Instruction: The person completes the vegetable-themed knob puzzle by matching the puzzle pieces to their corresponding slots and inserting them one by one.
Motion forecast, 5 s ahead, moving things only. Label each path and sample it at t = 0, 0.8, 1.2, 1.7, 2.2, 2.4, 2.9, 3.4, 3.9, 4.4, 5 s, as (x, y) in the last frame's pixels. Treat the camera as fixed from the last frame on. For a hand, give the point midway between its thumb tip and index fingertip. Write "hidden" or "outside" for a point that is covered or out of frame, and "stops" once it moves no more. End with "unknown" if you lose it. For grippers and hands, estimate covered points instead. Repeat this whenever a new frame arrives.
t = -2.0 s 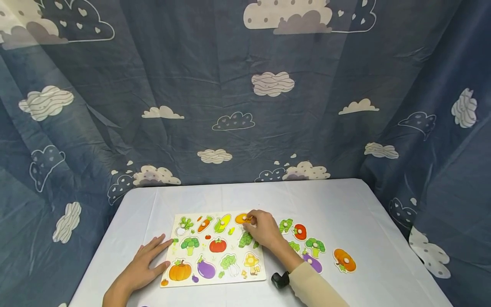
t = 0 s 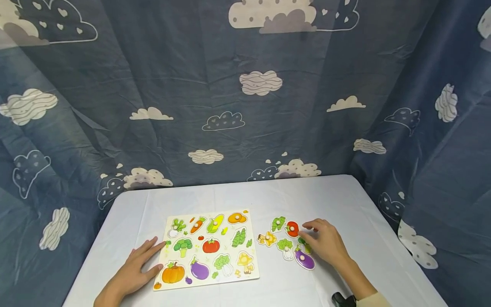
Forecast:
green broccoli puzzle piece: (305, 244) (305, 244) (305, 243) (305, 241) (299, 231) (292, 229) (273, 221) (255, 219) (236, 219) (218, 225) (199, 232)
right hand: (307, 229) (313, 241) (313, 241) (312, 239) (306, 231) (300, 228) (280, 221) (263, 218) (245, 217) (227, 223) (208, 231)

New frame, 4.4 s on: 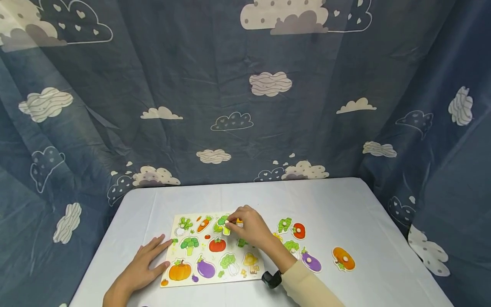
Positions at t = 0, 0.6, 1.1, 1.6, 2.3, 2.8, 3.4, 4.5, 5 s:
green broccoli puzzle piece: (225, 224) (206, 231) (195, 237) (189, 243) stops
right hand: (234, 223) (215, 230) (204, 234) (199, 240) (196, 242) (196, 243) (211, 237) (245, 226) (265, 221)

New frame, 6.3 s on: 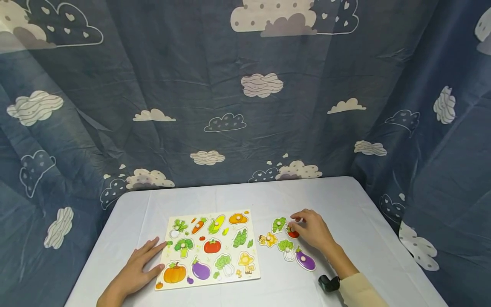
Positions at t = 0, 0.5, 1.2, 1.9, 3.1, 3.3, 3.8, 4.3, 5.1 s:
red tomato puzzle piece: (293, 230) (293, 230) (294, 230) (292, 227) (258, 226) (252, 226) (236, 227) (221, 235) (210, 245)
right hand: (296, 221) (296, 226) (299, 230) (299, 226) (265, 226) (259, 226) (244, 227) (230, 234) (219, 242)

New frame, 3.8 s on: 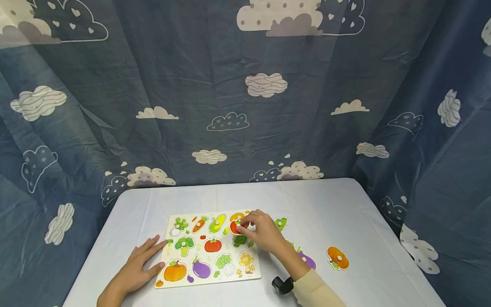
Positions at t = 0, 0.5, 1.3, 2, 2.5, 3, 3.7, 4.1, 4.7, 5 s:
red tomato puzzle piece: (237, 227) (223, 235) (211, 244) stops
right hand: (245, 227) (231, 234) (220, 242) (220, 243) (219, 243) (220, 243) (232, 233) (248, 225) (274, 219) (284, 221)

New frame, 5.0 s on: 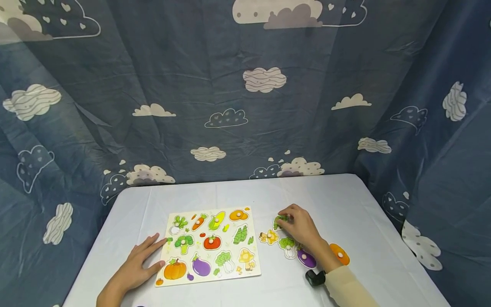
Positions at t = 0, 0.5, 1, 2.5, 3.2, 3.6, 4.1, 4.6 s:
green pea pod puzzle piece: (280, 221) (280, 222) (279, 222) (280, 222) (281, 218) (274, 218) (262, 222) (247, 228)
right hand: (284, 218) (289, 222) (290, 219) (289, 221) (288, 218) (281, 218) (268, 221) (255, 226)

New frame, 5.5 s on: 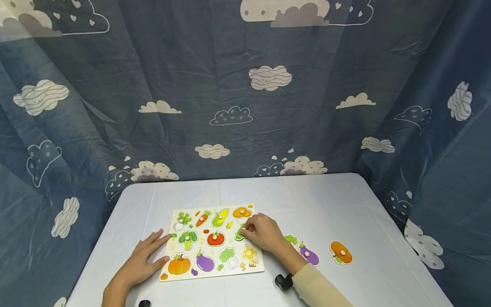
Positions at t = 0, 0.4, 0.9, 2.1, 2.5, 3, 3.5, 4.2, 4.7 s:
right hand: (250, 230) (250, 230) (250, 231) (261, 228) (279, 225) (312, 231) (337, 241) (345, 251) (347, 254)

